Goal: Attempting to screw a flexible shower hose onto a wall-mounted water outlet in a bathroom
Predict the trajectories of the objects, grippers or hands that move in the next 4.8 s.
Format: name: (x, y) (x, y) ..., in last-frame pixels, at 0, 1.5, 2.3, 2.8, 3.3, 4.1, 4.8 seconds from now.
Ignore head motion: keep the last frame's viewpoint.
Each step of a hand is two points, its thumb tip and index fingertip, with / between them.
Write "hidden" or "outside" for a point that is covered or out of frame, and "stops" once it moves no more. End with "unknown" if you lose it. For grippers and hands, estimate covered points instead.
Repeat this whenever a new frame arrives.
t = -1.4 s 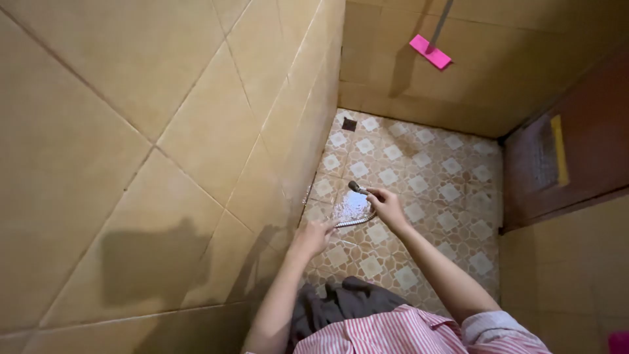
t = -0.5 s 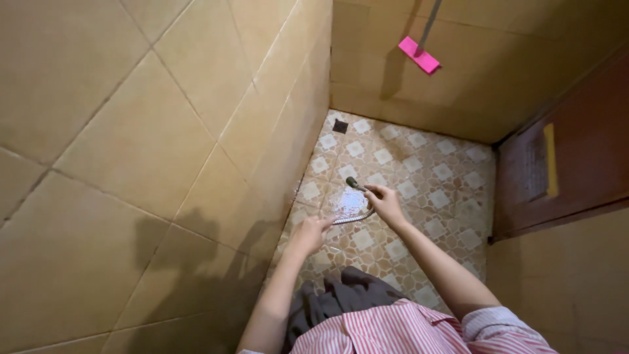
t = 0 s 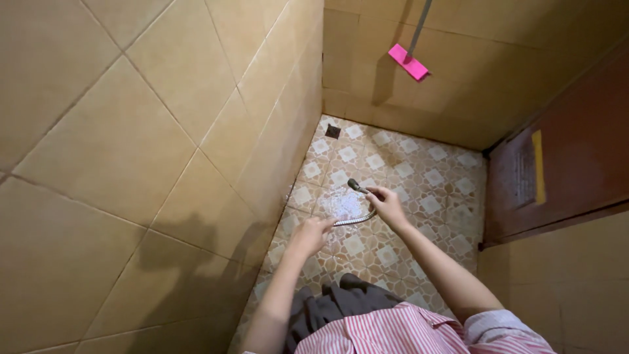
flexible metal shower hose with spray head: (358, 220) (322, 203) (302, 197) (296, 189) (306, 191) (330, 197) (364, 208)
left hand: (331, 232)/(337, 224) (294, 211)/(301, 207) (275, 210)/(281, 202) (270, 202)/(276, 194) (280, 201)/(286, 194) (302, 205)/(310, 199) (334, 216)/(342, 209)
right hand: (367, 194)/(366, 187) (334, 178)/(334, 172) (311, 171)/(311, 165) (304, 162)/(304, 155) (313, 165)/(313, 159) (341, 173)/(341, 167) (378, 186)/(378, 180)

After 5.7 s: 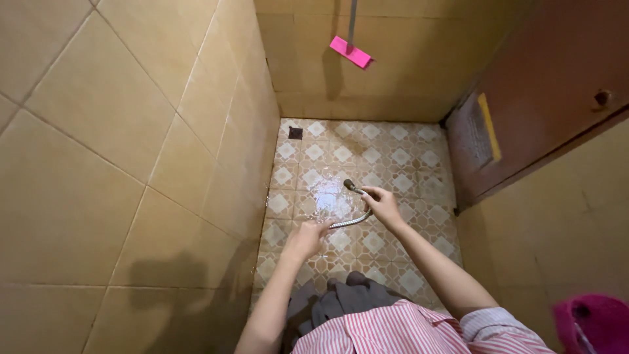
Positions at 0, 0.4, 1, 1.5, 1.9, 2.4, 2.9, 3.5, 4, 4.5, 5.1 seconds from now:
flexible metal shower hose with spray head: (356, 221) (364, 226) (361, 237) (355, 254) (354, 269) (350, 286) (355, 286) (369, 267) (381, 257) (391, 257) (385, 267)
left hand: (327, 236)/(334, 228) (336, 238)/(342, 231) (332, 246)/(336, 242) (324, 261)/(330, 254) (323, 272)/(330, 268) (316, 289)/(327, 282) (323, 290)/(332, 283) (338, 271)/(343, 267) (350, 264)/(355, 259) (363, 262)/(364, 259) (354, 270)/(359, 266)
right hand: (364, 195)/(363, 188) (371, 200)/(370, 193) (371, 211)/(372, 204) (369, 229)/(371, 221) (370, 243)/(372, 235) (368, 260)/(371, 252) (373, 262)/(376, 253) (384, 242)/(385, 233) (392, 231)/(393, 223) (402, 232)/(403, 224) (402, 245)/(404, 236)

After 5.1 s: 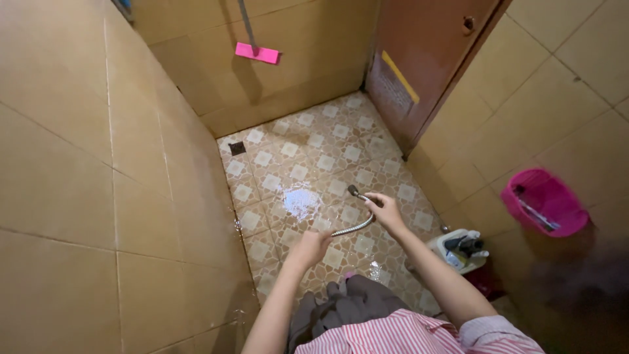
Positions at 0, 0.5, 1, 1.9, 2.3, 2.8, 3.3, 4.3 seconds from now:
flexible metal shower hose with spray head: (359, 227) (351, 244) (360, 249) (393, 252) (409, 256) (430, 269) (456, 286) (496, 317)
left hand: (332, 241)/(335, 236) (321, 257)/(326, 249) (328, 261)/(335, 252) (366, 260)/(370, 254) (381, 262)/(386, 256) (399, 272)/(405, 266) (427, 285)/(430, 280) (465, 309)/(469, 304)
right hand: (366, 202)/(365, 194) (360, 220)/(360, 212) (369, 226)/(368, 216) (404, 227)/(405, 218) (421, 231)/(422, 222) (445, 245)/(448, 235) (476, 263)/(477, 254) (518, 297)/(523, 288)

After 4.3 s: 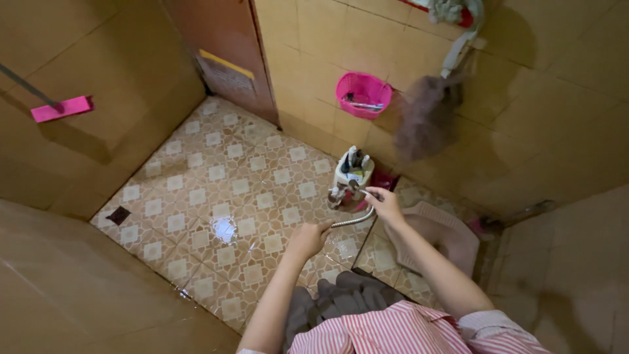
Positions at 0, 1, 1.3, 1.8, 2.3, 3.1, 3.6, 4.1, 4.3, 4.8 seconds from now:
flexible metal shower hose with spray head: (358, 220) (385, 219) (391, 210) (397, 211) (400, 218) (377, 224) (346, 224) (319, 226) (312, 227) (304, 226)
left hand: (330, 232)/(333, 226) (359, 227)/(362, 221) (362, 220)/(369, 211) (370, 219)/(374, 211) (375, 224)/(380, 215) (352, 231)/(354, 226) (319, 232)/(322, 227) (294, 238)/(298, 230) (283, 242)/(289, 234) (283, 241)/(289, 230)
right hand: (366, 195)/(366, 186) (395, 195)/(396, 186) (401, 188)/(403, 181) (410, 189)/(412, 179) (413, 196)/(416, 187) (386, 201)/(387, 193) (357, 200)/(359, 191) (328, 201)/(331, 193) (321, 203)/(323, 194) (316, 202)/(319, 193)

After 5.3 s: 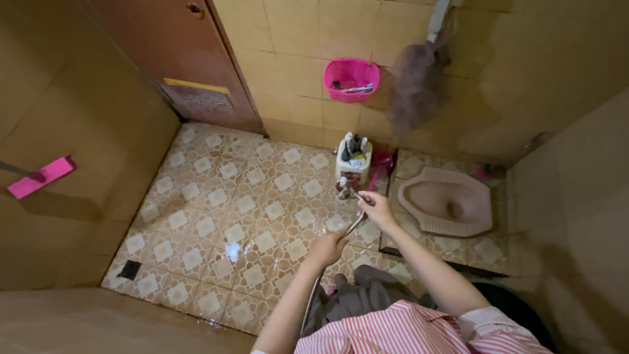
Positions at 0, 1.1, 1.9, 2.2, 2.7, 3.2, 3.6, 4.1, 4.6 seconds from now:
flexible metal shower hose with spray head: (356, 222) (391, 223) (443, 238) (452, 239) (461, 236) (476, 240) (493, 242) (483, 236) (467, 230)
left hand: (348, 240)/(350, 229) (377, 235)/(381, 231) (430, 246)/(435, 239) (438, 247)/(441, 238) (440, 244)/(447, 237) (460, 245)/(467, 237) (479, 246)/(485, 241) (467, 242)/(473, 235) (449, 238)/(455, 231)
right hand: (352, 202)/(355, 191) (399, 205)/(402, 195) (452, 221)/(459, 211) (464, 223)/(470, 212) (475, 223)/(481, 215) (489, 229)/(495, 223) (508, 232)/(513, 225) (496, 224)/(503, 217) (479, 216)/(485, 208)

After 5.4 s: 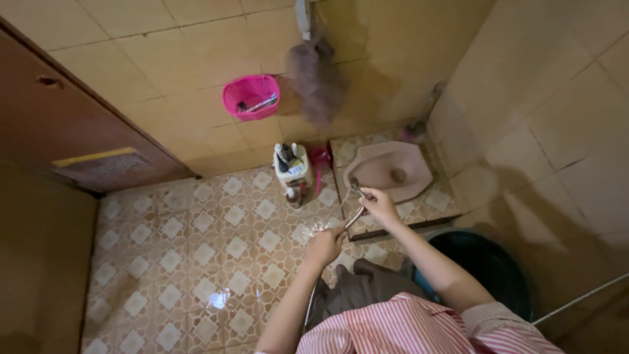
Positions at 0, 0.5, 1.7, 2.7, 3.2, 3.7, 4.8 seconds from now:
flexible metal shower hose with spray head: (355, 217) (337, 224) (348, 190) (386, 159) (397, 149) (412, 144) (402, 118)
left hand: (346, 235)/(347, 229) (330, 242)/(331, 237) (336, 205)/(341, 198) (377, 171)/(379, 164) (391, 157)/(392, 152) (407, 153)/(405, 150) (397, 126)/(396, 124)
right hand: (361, 198)/(363, 188) (340, 204)/(342, 191) (351, 170)/(353, 160) (390, 143)/(391, 135) (401, 133)/(403, 125) (416, 128)/(416, 121) (405, 104)/(406, 96)

